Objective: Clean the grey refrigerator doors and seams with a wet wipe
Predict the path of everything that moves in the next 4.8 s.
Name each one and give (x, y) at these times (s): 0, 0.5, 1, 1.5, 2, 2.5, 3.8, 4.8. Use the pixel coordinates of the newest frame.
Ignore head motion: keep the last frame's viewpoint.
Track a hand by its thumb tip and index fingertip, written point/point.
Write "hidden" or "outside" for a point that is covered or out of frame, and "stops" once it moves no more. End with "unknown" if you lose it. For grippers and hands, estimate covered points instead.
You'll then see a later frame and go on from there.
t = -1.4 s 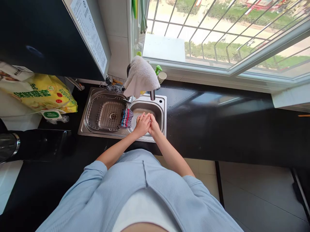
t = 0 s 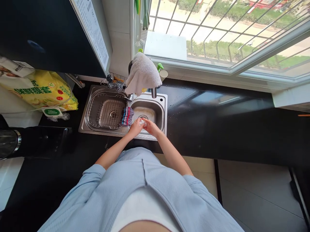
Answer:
white wet wipe: (142, 122) (143, 121) (146, 126) (185, 166) outside outside hidden hidden
left hand: (143, 124)/(142, 121) (142, 120)/(139, 118) (147, 131)/(143, 128) (187, 168)/(178, 160) outside/(227, 225) outside unknown
right hand: (145, 119)/(142, 118) (142, 126)/(142, 123) (146, 129)/(146, 127) (185, 174)/(183, 165) outside outside unknown

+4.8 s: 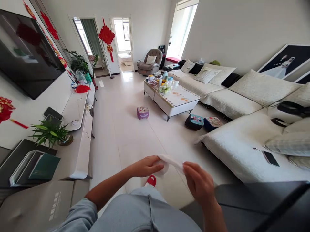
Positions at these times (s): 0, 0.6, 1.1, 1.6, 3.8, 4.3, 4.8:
white wet wipe: (170, 164) (198, 139) (228, 164) (307, 198) hidden hidden outside
left hand: (163, 166)/(169, 162) (194, 138)/(189, 136) (229, 158)/(222, 152) outside unknown

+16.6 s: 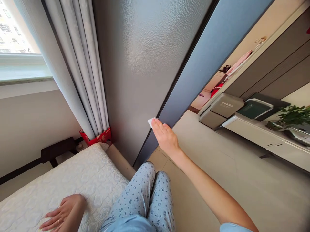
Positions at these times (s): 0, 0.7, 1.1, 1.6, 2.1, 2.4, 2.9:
white wet wipe: (152, 122) (147, 159) (158, 160) (150, 140) (153, 140) (152, 132) (144, 147)
left hand: (88, 187)/(72, 181) (151, 164)/(150, 164) (159, 153)/(162, 156) (156, 150)/(156, 141) (158, 150)/(158, 140) (161, 143)/(157, 130) (150, 154)/(147, 142)
right hand: (157, 132)/(149, 120) (155, 157)/(150, 153) (168, 160)/(163, 155) (162, 189)/(165, 185) (159, 195)/(165, 187) stops

